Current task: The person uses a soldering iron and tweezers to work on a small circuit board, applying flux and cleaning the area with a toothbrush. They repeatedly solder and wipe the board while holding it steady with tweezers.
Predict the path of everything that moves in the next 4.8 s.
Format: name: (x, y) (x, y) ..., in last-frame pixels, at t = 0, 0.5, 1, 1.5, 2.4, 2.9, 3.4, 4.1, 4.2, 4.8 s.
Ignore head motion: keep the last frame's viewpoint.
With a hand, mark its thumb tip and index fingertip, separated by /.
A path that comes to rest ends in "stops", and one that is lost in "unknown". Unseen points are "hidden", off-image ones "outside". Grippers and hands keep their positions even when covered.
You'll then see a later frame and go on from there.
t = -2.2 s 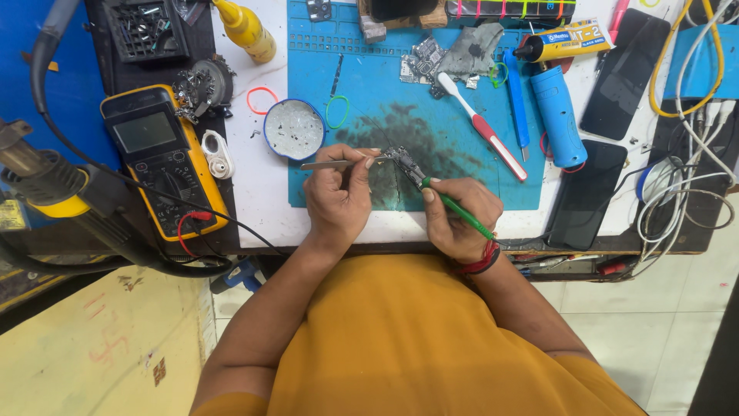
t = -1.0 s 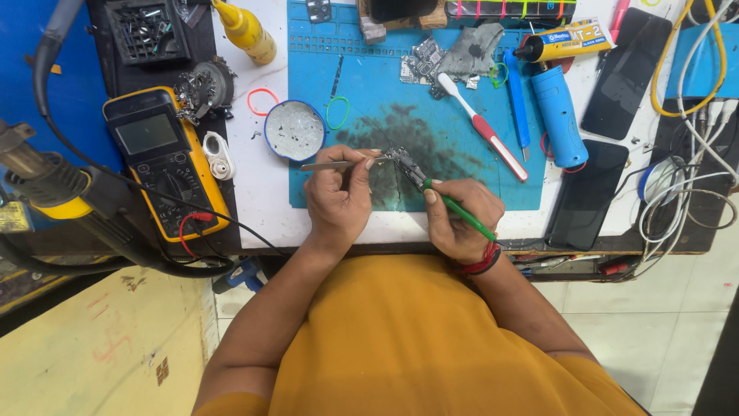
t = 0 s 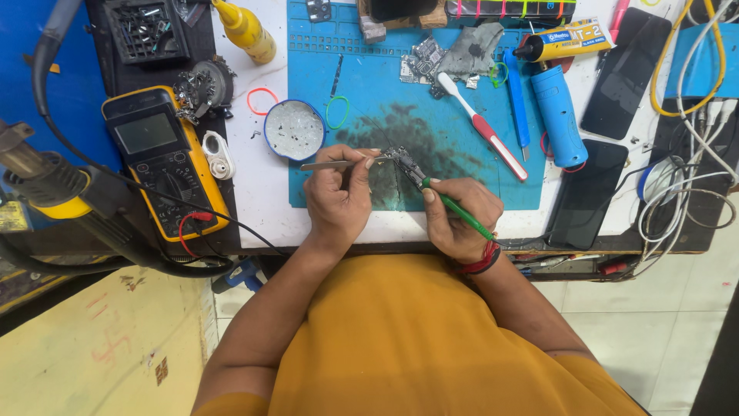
green soldering iron: (448, 202) (448, 203) (448, 203) (449, 202) (448, 202) (447, 202) (456, 199) (464, 213) (471, 204) (469, 197)
metal tweezers: (343, 164) (343, 164) (343, 164) (344, 164) (343, 163) (344, 163) (338, 165) (345, 187) (347, 173) (357, 163)
left hand: (367, 158)/(357, 154) (367, 158)/(358, 155) (367, 158)/(357, 155) (366, 159)/(358, 156) (367, 158)/(357, 155) (367, 158)/(359, 155) (362, 160)/(351, 155) (366, 183)/(362, 173) (371, 173)/(366, 167) (380, 159)/(371, 157)
right hand: (428, 186)/(435, 185) (427, 187)/(435, 186) (429, 187)/(436, 186) (429, 187)/(437, 185) (428, 187)/(436, 186) (427, 187)/(435, 186) (438, 185)/(441, 172) (444, 197)/(445, 178) (458, 194)/(463, 173) (453, 185)/(459, 184)

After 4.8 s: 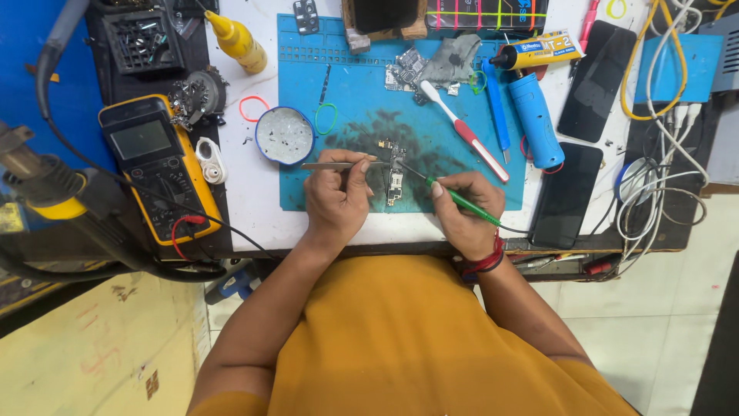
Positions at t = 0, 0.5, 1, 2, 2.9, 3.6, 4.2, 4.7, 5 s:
green soldering iron: (453, 196) (449, 194) (449, 195) (449, 196) (486, 230) outside outside outside hidden
metal tweezers: (344, 165) (343, 163) (343, 164) (344, 164) (347, 186) (379, 208) (357, 201) (385, 152) (393, 159)
red and white toothbrush: (464, 131) (464, 131) (464, 131) (464, 131) (464, 131) (464, 131) (464, 131) (473, 122) (475, 158)
yellow squeeze bottle: (239, 44) (239, 44) (239, 44) (239, 44) (239, 44) (239, 44) (239, 44) (239, 44) (225, 32)
left hand: (366, 161)/(358, 159) (366, 161)/(356, 159) (366, 161)/(355, 159) (366, 160)/(355, 158) (364, 163)/(354, 162) (369, 157)/(359, 152) (370, 157)/(362, 149) (347, 111)/(335, 94) (259, 56)/(188, 12)
right hand: (437, 186)/(443, 185) (436, 185)/(441, 185) (435, 186)/(441, 184) (434, 186)/(440, 185) (453, 190)/(457, 187) outside outside/(734, 82) (467, 131)/(476, 123) (479, 162)/(460, 149)

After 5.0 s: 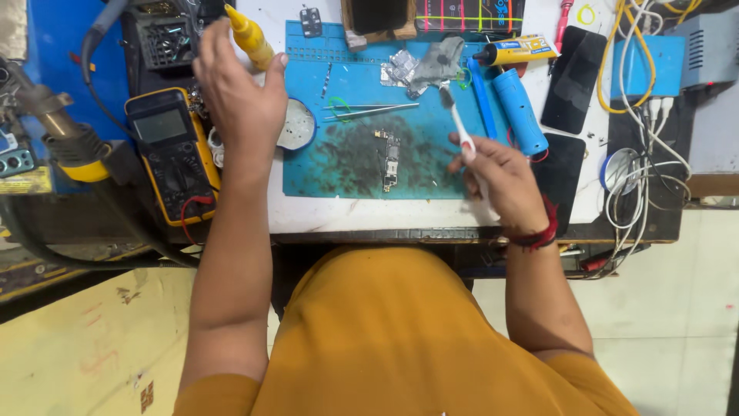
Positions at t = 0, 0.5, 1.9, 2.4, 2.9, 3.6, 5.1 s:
red and white toothbrush: (468, 150) (444, 185) (429, 195) (431, 195) (440, 190) (442, 177) (428, 201)
yellow squeeze bottle: (251, 39) (345, 90) (348, 101) (343, 98) (262, 47) (240, 24) (262, 42)
left hand: (277, 61)/(222, 23) (337, 106)/(347, 70) (348, 102)/(341, 91) (337, 98)/(340, 86) (286, 55)/(265, 17) (261, 42)/(229, 12) (386, 180)/(384, 171)
right hand: (469, 148)/(452, 140) (451, 188)/(428, 183) (434, 196)/(410, 190) (436, 195)/(412, 189) (447, 189)/(422, 183) (448, 177)/(423, 174) (431, 207)/(408, 172)

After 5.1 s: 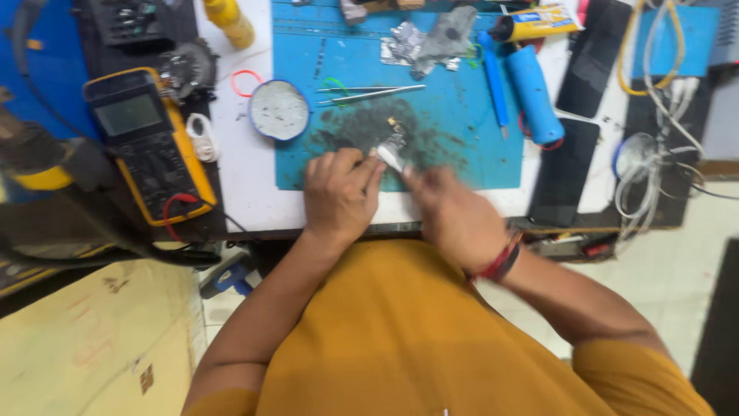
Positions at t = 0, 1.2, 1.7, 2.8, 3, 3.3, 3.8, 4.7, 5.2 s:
small circuit board: (386, 148) (391, 161) (392, 162) (390, 161) (393, 164) (393, 154) (398, 167) (409, 181) (407, 176)
red and white toothbrush: (430, 194) (466, 158) (462, 162) (464, 163) (486, 148) (464, 157) (474, 154) (470, 154) (482, 141)
left hand: (385, 171)/(382, 162) (383, 170)/(385, 154) (383, 171)/(386, 158) (381, 170)/(384, 158) (380, 172)/(386, 159) (388, 167)/(389, 154) (388, 170)/(390, 159) (395, 181)/(399, 167) (397, 178)/(401, 165)
right hand: (433, 202)/(410, 164) (437, 163)/(424, 152) (436, 171)/(417, 164) (438, 155)/(428, 150) (458, 135)/(452, 129) (434, 159)/(420, 148) (432, 162)/(416, 155) (444, 170)/(422, 167) (445, 169)/(427, 166)

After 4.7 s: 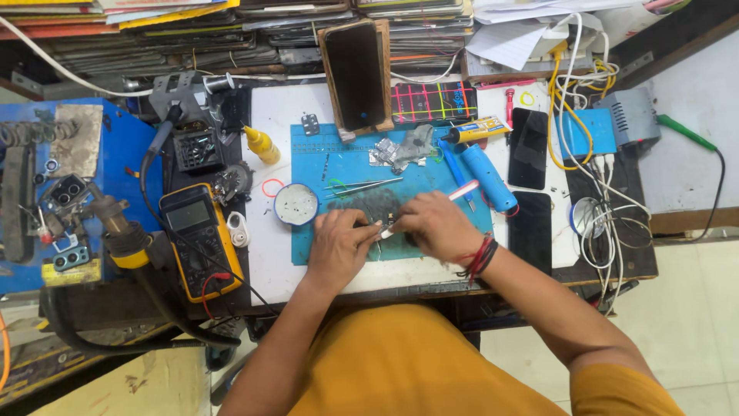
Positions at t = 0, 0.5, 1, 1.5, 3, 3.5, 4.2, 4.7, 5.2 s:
metal tweezers: (366, 186) (366, 186) (366, 186) (366, 186) (366, 186) (366, 186) (360, 184) (424, 175) (434, 217)
small circuit board: (381, 230) (378, 226) (376, 226) (373, 223) (371, 224) (372, 225) (367, 225) (360, 209) (366, 205)
red and white toothbrush: (431, 209) (437, 199) (433, 205) (429, 204) (432, 216) (431, 218) (461, 170) stops
left hand: (378, 239)/(379, 227) (379, 236)/(381, 226) (376, 234)/(378, 224) (375, 233)/(376, 222) (376, 235)/(377, 221) (376, 237)/(376, 223) (366, 235)/(364, 217) (370, 230)/(361, 196) (374, 233)/(364, 204)
right hand: (416, 226)/(397, 225) (416, 225)/(400, 224) (414, 222)/(397, 219) (411, 220)/(393, 219) (389, 222)/(392, 218) (387, 222)/(391, 219) (393, 184)/(393, 176) (416, 170)/(427, 172) (405, 217)/(408, 210)

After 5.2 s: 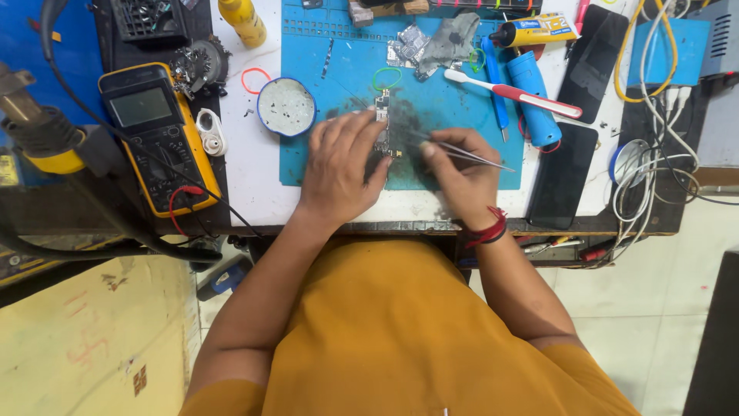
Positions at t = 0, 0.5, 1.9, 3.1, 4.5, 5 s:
metal tweezers: (462, 151) (435, 155) (441, 160) (441, 158) (433, 165) (431, 182)
left hand: (386, 160)/(382, 122) (386, 161)/(382, 136) (387, 162)/(383, 137) (386, 162)/(382, 136) (394, 169)/(392, 158) (392, 175)/(400, 157)
right hand: (427, 146)/(432, 137) (417, 151)/(422, 149) (417, 154)/(421, 152) (418, 153)/(422, 151) (414, 165)/(425, 156) (402, 179)/(412, 172)

